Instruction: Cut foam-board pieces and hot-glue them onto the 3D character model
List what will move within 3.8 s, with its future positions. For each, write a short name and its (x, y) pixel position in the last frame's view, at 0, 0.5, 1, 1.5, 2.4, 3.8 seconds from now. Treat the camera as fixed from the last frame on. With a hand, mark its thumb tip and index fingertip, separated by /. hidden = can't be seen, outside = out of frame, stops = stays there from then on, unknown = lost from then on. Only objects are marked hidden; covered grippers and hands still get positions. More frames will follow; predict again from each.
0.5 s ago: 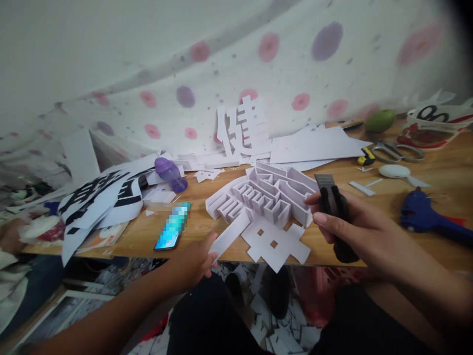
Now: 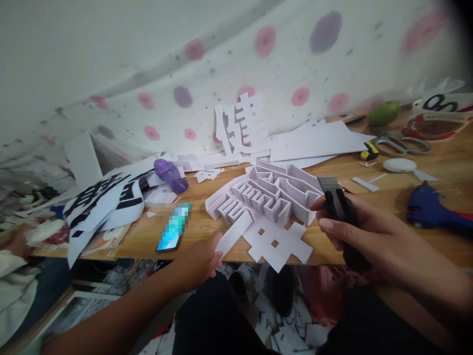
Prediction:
long white foam-board strip: (228, 240) (230, 240) (229, 238) (229, 238) (217, 253) (218, 332)
black utility knife: (344, 222) (346, 225) (336, 225) (334, 227) (334, 225) (257, 316)
left hand: (223, 252)/(225, 248) (225, 252)/(224, 254) (226, 250)/(225, 251) (224, 250)/(225, 251) (222, 265)/(218, 271) outside/(213, 305)
right hand: (316, 219)/(308, 207) (317, 223)/(312, 211) (312, 224)/(306, 215) (310, 228)/(306, 220) (313, 231)/(306, 221) (253, 339)/(243, 302)

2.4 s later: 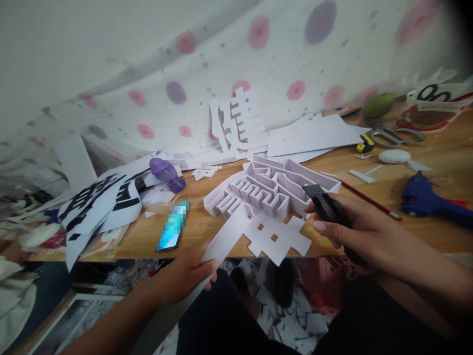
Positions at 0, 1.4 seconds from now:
long white foam-board strip: (217, 249) (220, 326)
black utility knife: (332, 217) (259, 309)
left hand: (223, 261)/(219, 267) outside/(215, 300)
right hand: (311, 223)/(304, 214) (255, 331)/(244, 296)

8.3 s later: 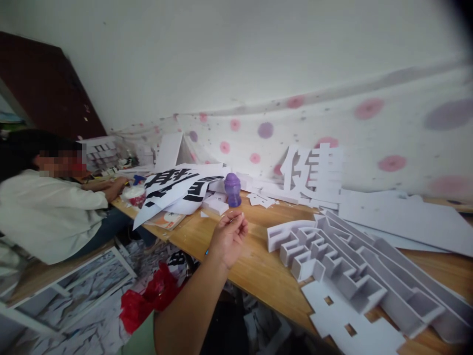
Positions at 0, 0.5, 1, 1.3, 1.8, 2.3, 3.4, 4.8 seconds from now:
long white foam-board strip: hidden hidden outside outside (275, 346) outside (262, 291) (266, 290)
black utility knife: hidden hidden outside outside outside (371, 344) (456, 337) (447, 342)
left hand: (243, 215)/(237, 213) (247, 224)/(240, 215) outside outside (294, 346)/(299, 339) outside (264, 304)/(252, 317) (272, 301)/(255, 314)

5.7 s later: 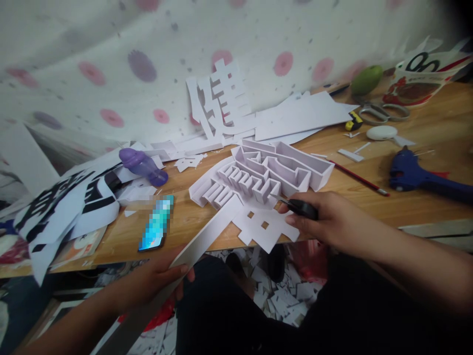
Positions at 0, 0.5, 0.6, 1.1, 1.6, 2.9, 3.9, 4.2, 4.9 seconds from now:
long white foam-board strip: (191, 253) (191, 254) (191, 255) (202, 276) (219, 296) (233, 343) stops
black utility knife: (301, 208) (300, 209) (300, 208) (294, 208) (261, 262) (271, 321) (262, 297) (261, 298) (260, 288)
left hand: (193, 264)/(192, 278) (193, 262)/(191, 276) (193, 264)/(193, 279) (191, 312)/(201, 312) (212, 320)/(210, 272) outside/(238, 303) outside/(239, 311) outside/(237, 304) outside/(235, 305)
right hand: (285, 216)/(281, 215) (285, 217)/(279, 214) (286, 218)/(280, 215) (274, 220)/(268, 215) (234, 318)/(233, 253) (271, 314)/(263, 318) (276, 302)/(261, 300) (274, 299)/(261, 296) (263, 288)/(260, 286)

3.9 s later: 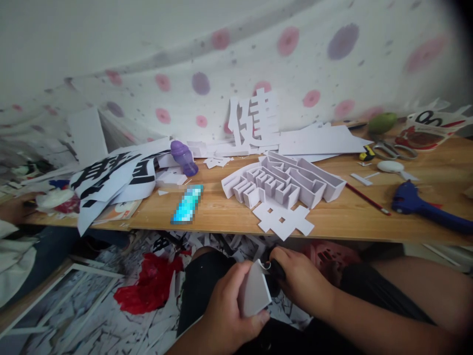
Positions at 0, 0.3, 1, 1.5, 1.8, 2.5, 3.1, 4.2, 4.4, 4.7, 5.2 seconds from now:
long white foam-board strip: (253, 291) (253, 291) (250, 293) (251, 291) (253, 300) (258, 311) (255, 305) (253, 299) (249, 285) (249, 288) (222, 237)
black utility knife: (274, 270) (273, 272) (271, 268) (272, 269) (272, 265) (274, 271) (274, 270) (273, 265) (278, 257) (274, 273) (335, 205)
left hand: (262, 312)/(258, 271) (262, 311)/(256, 268) (259, 310)/(254, 269) (258, 310)/(252, 270) (263, 326)/(257, 278) (270, 344)/(260, 287) (265, 333)/(258, 283) (264, 329)/(259, 279) (257, 307)/(255, 269) (253, 304)/(264, 276) (223, 247)/(225, 250)
right hand: (286, 277)/(274, 272) (284, 275)/(273, 270) (274, 269)/(271, 267) (280, 275)/(272, 273) (275, 269)/(272, 269) (277, 277)/(273, 275) (277, 273)/(275, 274) (273, 270)/(272, 271) (268, 264)/(262, 257) (261, 280)/(260, 282) (313, 193)/(316, 196)

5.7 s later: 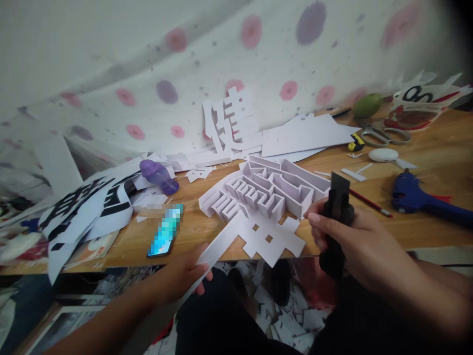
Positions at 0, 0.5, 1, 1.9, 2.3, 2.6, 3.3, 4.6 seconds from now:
long white foam-board strip: (211, 254) (210, 251) (211, 249) (209, 250) (207, 251) (210, 241) (218, 241) (218, 243)
black utility knife: (336, 222) (331, 227) (329, 229) (330, 228) (327, 232) (330, 235) (336, 240) (330, 242)
left hand: (212, 264)/(216, 252) (211, 260)/(213, 261) (210, 259)/(210, 268) (210, 264)/(214, 256) (202, 277)/(198, 241) (204, 258)/(206, 228) (206, 262)/(215, 229) (206, 258)/(216, 228)
right hand: (304, 212)/(308, 215) (301, 217)/(307, 219) (301, 221)/(304, 221) (300, 220)/(304, 224) (297, 222)/(302, 224) (299, 226)/(303, 231) (303, 230)/(305, 233) (299, 234)/(302, 234)

